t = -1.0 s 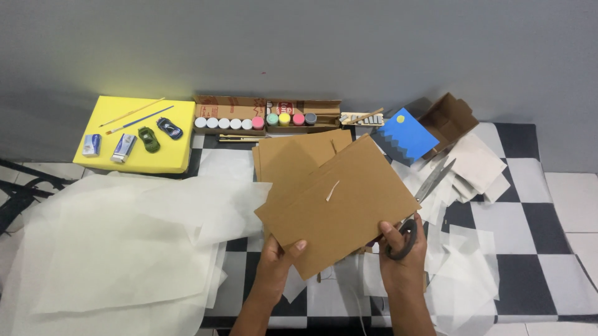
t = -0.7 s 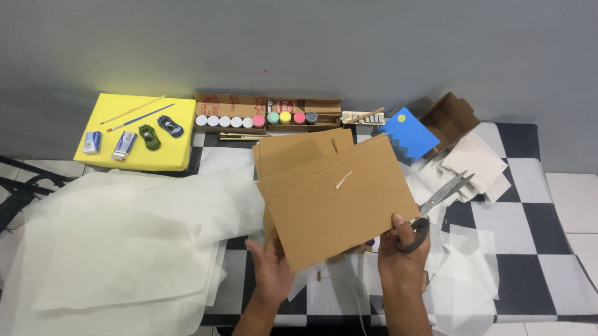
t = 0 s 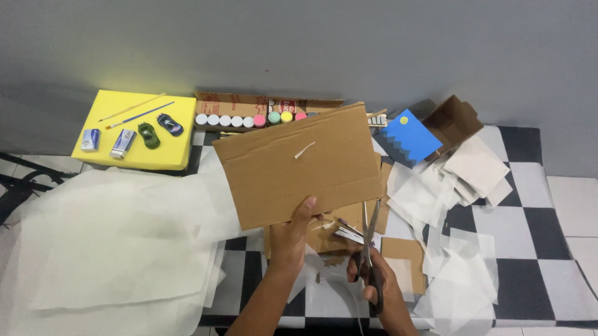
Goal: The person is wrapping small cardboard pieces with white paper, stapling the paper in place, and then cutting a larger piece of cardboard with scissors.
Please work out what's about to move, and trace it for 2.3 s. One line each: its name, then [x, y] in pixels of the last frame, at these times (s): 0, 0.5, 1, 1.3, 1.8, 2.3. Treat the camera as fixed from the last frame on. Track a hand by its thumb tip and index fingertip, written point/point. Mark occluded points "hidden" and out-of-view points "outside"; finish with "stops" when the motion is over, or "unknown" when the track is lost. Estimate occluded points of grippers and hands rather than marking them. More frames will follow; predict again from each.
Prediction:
large brown cardboard sheet: [299, 166] [324, 181] [321, 182] [316, 179] [316, 181] [322, 183]
black-handled scissors: [367, 249] [353, 244] [355, 245] [353, 242] [353, 241] [356, 237]
left hand: [314, 200]/[300, 186] [334, 214]/[331, 212] [330, 214]/[320, 197] [327, 212]/[319, 201] [328, 214]/[314, 194] [332, 217]/[322, 201]
right hand: [366, 291]/[349, 251] [353, 291]/[336, 248] [351, 277]/[338, 249] [343, 270]/[336, 251] [341, 273]/[336, 251] [339, 266]/[336, 240]

